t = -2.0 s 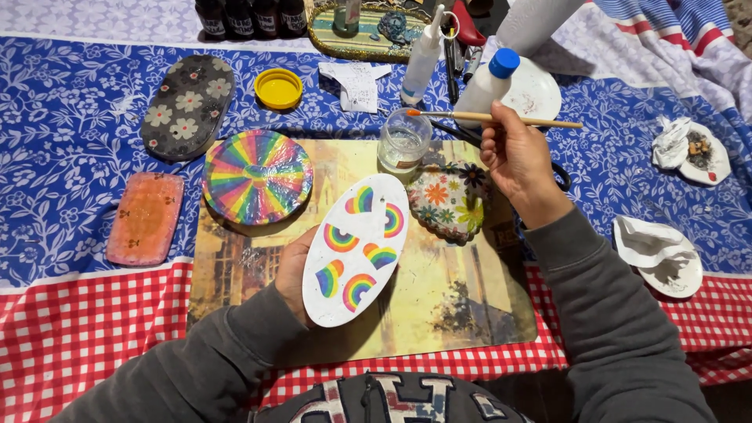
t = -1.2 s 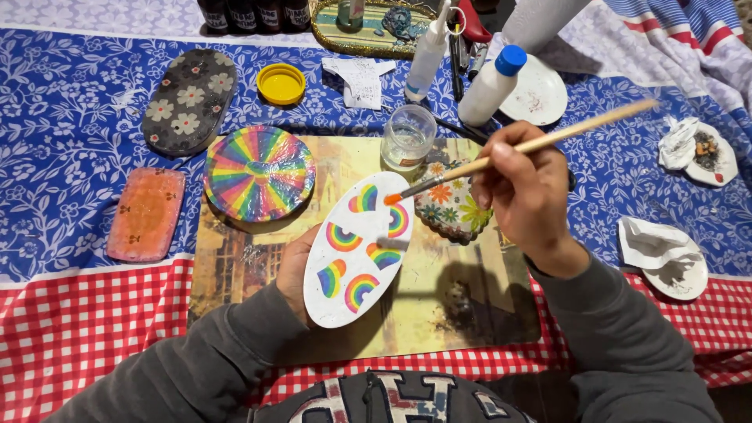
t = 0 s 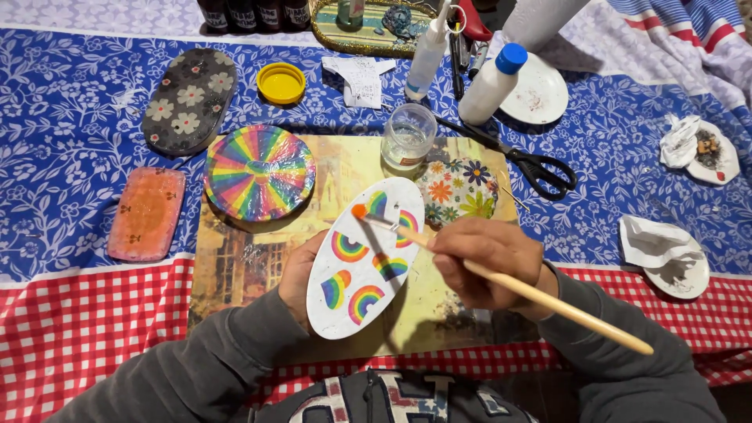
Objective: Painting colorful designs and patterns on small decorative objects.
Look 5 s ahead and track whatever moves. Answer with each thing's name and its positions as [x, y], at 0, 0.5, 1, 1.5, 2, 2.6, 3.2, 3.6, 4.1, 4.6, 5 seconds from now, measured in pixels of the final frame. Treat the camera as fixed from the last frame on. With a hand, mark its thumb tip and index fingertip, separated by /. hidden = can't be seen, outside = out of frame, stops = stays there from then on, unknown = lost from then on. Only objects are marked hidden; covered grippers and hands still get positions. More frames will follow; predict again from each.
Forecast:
wooden paintbrush with orange bristles: [503, 280] [520, 263] [552, 247] [581, 231] [552, 238] [518, 242] [506, 244] [473, 264] [483, 247] [515, 222] [523, 188]
left hand: [340, 233]/[381, 235] [337, 231]/[378, 233] [336, 230]/[377, 231] [331, 227]/[374, 228] [332, 225]/[374, 223] [335, 228]/[376, 229] [339, 222]/[379, 222] [336, 220]/[379, 223] [335, 221]/[379, 223] [334, 223]/[374, 222] [332, 223]/[373, 222]
right hand: [442, 247]/[444, 236] [455, 226]/[460, 220] [477, 207]/[483, 207] [493, 207]/[494, 214] [485, 201]/[484, 208] [461, 216]/[456, 216] [439, 232]/[434, 230] [414, 248]/[417, 241] [426, 233]/[428, 227] [450, 226]/[441, 229] [464, 197]/[457, 206]

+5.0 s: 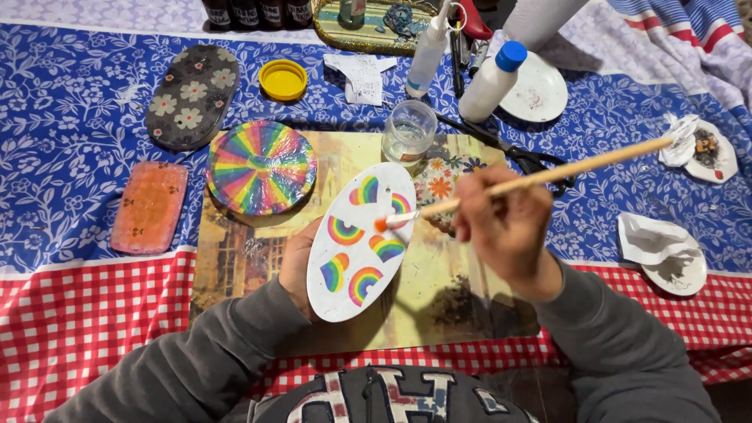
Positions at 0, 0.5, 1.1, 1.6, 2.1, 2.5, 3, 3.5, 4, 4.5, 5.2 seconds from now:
wooden paintbrush with orange bristles: [523, 183] [582, 185] [576, 280] [580, 327] [577, 319] [590, 205] [566, 215] [548, 217] [530, 180] [529, 227] [515, 85]
left hand: [333, 219]/[374, 218] [336, 221]/[379, 218] [337, 237]/[375, 228] [339, 247]/[363, 226] [333, 225]/[374, 224] [332, 221]/[374, 216] [331, 217]/[374, 213] [332, 216]/[373, 214] [334, 217]/[375, 217] [336, 216]/[378, 218] [342, 223]/[381, 223]
right hand: [464, 192]/[457, 201] [505, 171]/[503, 189] [507, 258]/[496, 256] [492, 268]/[491, 267] [489, 252]/[495, 256] [524, 184]/[517, 189] [482, 225]/[484, 238] [468, 222]/[471, 231] [470, 195]/[466, 212] [450, 223]/[453, 228] [469, 88]/[470, 94]

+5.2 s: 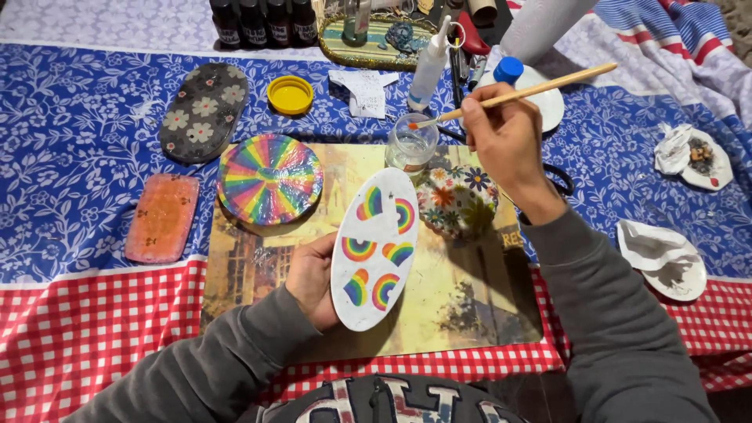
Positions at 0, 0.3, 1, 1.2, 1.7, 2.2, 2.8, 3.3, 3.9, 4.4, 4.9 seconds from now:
white oval plaque with rainbows: [375, 249] [379, 248] [371, 235] [372, 237] [373, 238] [373, 237] [372, 235] [371, 235] [372, 229] [374, 232] [377, 235]
wooden paintbrush with orange bristles: [512, 95] [474, 107] [510, 111] [510, 115] [491, 124] [493, 124] [524, 119] [569, 168] [515, 274] [524, 236] [511, 219]
left hand: [346, 230]/[383, 230] [348, 226]/[389, 226] [309, 206]/[374, 212] [309, 207]/[374, 215] [308, 206]/[377, 216] [307, 203]/[378, 215] [304, 201]/[376, 212] [302, 200]/[374, 209] [295, 196]/[374, 204] [298, 200]/[375, 209] [301, 201]/[385, 213]
right hand: [468, 99]/[469, 104] [438, 117]/[444, 122] [492, 110]/[486, 116] [495, 105]/[491, 119] [493, 116]/[483, 118] [492, 110]/[492, 128] [497, 115]/[492, 113] [497, 152]/[494, 150] [423, 266]/[430, 266] [432, 251]/[435, 258] [429, 236]/[428, 244]

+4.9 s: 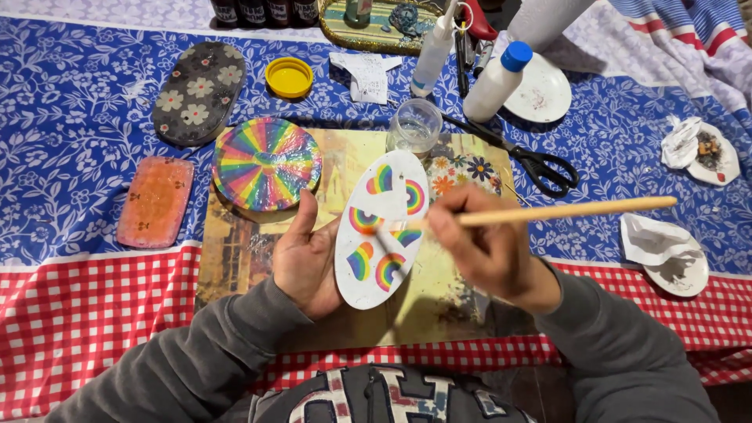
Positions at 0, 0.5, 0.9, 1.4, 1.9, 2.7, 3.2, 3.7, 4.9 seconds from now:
wooden paintbrush with orange bristles: [521, 215] [520, 282] [503, 251] [498, 220] [508, 251] [526, 290] [551, 238] [550, 264] [572, 155]
left hand: [303, 193]/[389, 207] [302, 189]/[390, 203] [298, 190]/[394, 204] [292, 193]/[394, 206] [289, 191]/[396, 206] [274, 187]/[385, 199] [267, 185]/[380, 196] [269, 184]/[380, 194] [282, 191]/[389, 206]
right hand: [434, 231]/[433, 239] [417, 264]/[417, 259] [414, 254]/[415, 252] [424, 231]/[419, 232] [422, 261]/[422, 266] [428, 259]/[436, 266] [449, 230]/[456, 235] [443, 242]/[454, 247] [488, 153]/[485, 171]

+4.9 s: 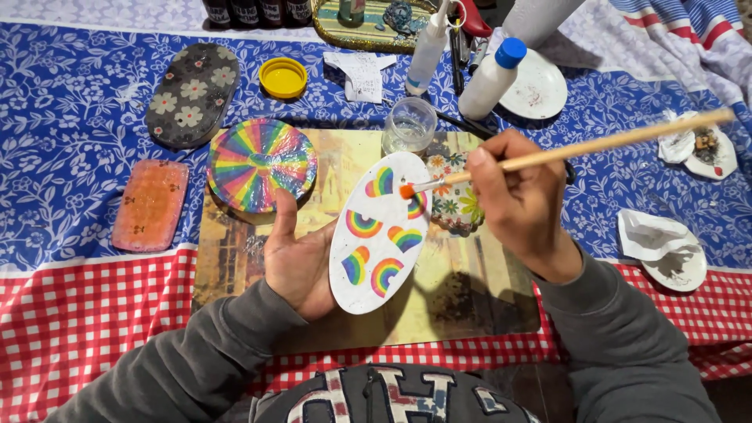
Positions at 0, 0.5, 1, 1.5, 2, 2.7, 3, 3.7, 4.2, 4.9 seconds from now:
white oval plaque with rainbows: [381, 233] [370, 220] [371, 223] [367, 221] [364, 218] [364, 218] [362, 216] [355, 192] [363, 180] [366, 179]
wooden paintbrush with orange bristles: [566, 153] [569, 268] [556, 138] [471, 110] [507, 99] [490, 109] [494, 112] [501, 192] [512, 175] [483, 185]
left hand: [276, 192]/[384, 205] [256, 183]/[377, 191] [260, 185]/[374, 197] [259, 184]/[371, 194] [255, 182]/[370, 189] [256, 181]/[371, 188] [254, 181]/[369, 189] [235, 169]/[361, 155] [249, 157]/[365, 147] [248, 158]/[370, 142]
right hand: [482, 152]/[479, 170] [457, 227]/[465, 229] [488, 119]/[492, 125] [426, 114]/[437, 115] [482, 91]/[478, 98] [482, 97]/[481, 112] [483, 105]/[480, 110] [441, 203]/[435, 211] [450, 185]/[445, 199] [433, 196]/[428, 206]

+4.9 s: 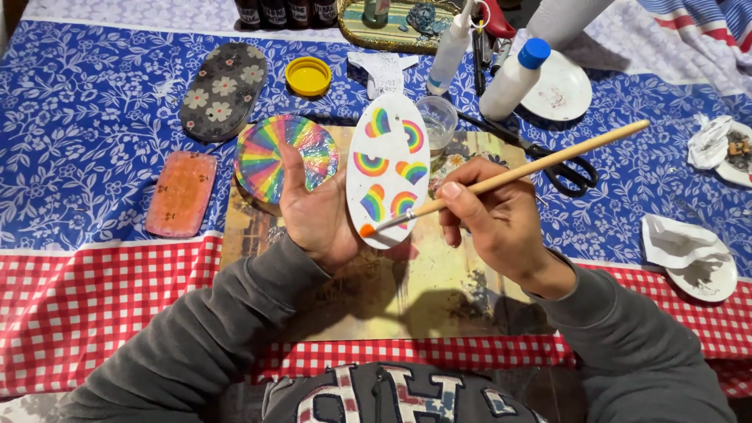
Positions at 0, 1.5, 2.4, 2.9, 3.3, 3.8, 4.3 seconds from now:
wooden paintbrush with orange bristles: [505, 177] [525, 155] [504, 182] [501, 178] [556, 138] [581, 216] [582, 217]
left hand: [276, 145]/[393, 135] [278, 144]/[396, 138] [281, 149]/[394, 142] [285, 150]/[401, 150] [274, 143]/[394, 136] stops
right hand: [454, 187]/[448, 197] [466, 172]/[462, 188] [447, 199]/[438, 203] [448, 192]/[442, 201] [479, 173]/[479, 188] [503, 197]/[497, 205] [494, 210]/[494, 210]

